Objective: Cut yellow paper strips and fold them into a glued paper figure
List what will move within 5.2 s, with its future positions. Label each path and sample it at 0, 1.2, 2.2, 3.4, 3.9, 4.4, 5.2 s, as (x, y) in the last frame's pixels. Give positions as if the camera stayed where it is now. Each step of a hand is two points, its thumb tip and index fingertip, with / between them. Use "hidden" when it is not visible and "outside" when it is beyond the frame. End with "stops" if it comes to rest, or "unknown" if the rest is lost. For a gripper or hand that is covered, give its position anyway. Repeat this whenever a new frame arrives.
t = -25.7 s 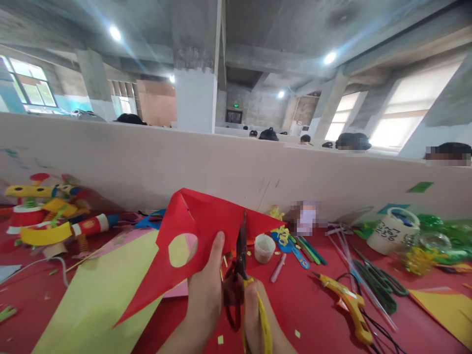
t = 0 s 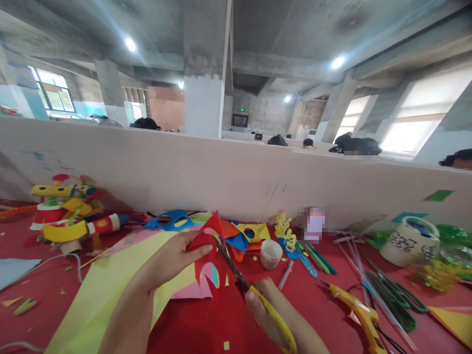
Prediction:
red paper sheet with holes: (206, 254) (209, 289) (215, 268) stops
scissors with yellow and red handles: (243, 285) (241, 309) (240, 310) (240, 310) (240, 310) (245, 305) (271, 281)
red paper circle: hidden (224, 253) (244, 259) (307, 288) stops
red paper circle: hidden hidden (286, 320) (286, 320) (274, 320) (253, 332) (262, 309)
yellow paper strip: hidden hidden hidden (230, 253) (233, 259) (237, 253) (243, 286)
left hand: (214, 246)/(213, 254) (233, 252)/(235, 250) (251, 255)/(255, 256) (231, 265)/(236, 261) (230, 265)/(234, 258) (232, 260)/(234, 254) (251, 303)/(249, 301)
right hand: (244, 291)/(253, 311) (239, 313)/(248, 316) (249, 271)/(244, 264) (314, 286)/(314, 287) (273, 321)/(262, 321) outside (271, 316)/(263, 304)

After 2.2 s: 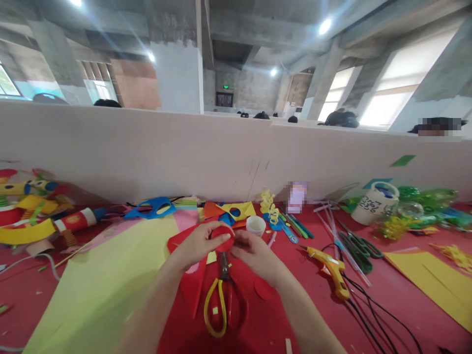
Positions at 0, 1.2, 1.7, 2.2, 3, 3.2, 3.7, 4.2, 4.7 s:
scissors with yellow and red handles: (224, 285) (224, 285) (224, 285) (231, 277) (254, 254) stops
red paper circle: (223, 238) (286, 255) stops
red paper circle: (264, 288) (264, 288) (251, 288) (235, 300) (244, 279) (242, 290) (238, 295) (238, 295) hidden
yellow paper strip: hidden (216, 234) (219, 239) (222, 233) (228, 262) (225, 272) (234, 278) (248, 280) (239, 286)
left hand: (231, 234)/(236, 234) (217, 245)/(222, 241) (216, 245)/(220, 238) (217, 240)/(219, 235) (234, 275)/(233, 274) (231, 280)/(232, 279) (233, 295)/(237, 283) (229, 283)/(234, 282) (229, 299)/(239, 288)
right hand: (230, 249)/(226, 242) (292, 253)/(293, 253) (255, 287)/(246, 289) (238, 317)/(240, 316) (253, 283)/(247, 274) (247, 300)/(242, 287) (251, 294)/(243, 279) (248, 286)/(243, 284) (241, 295)/(234, 294)

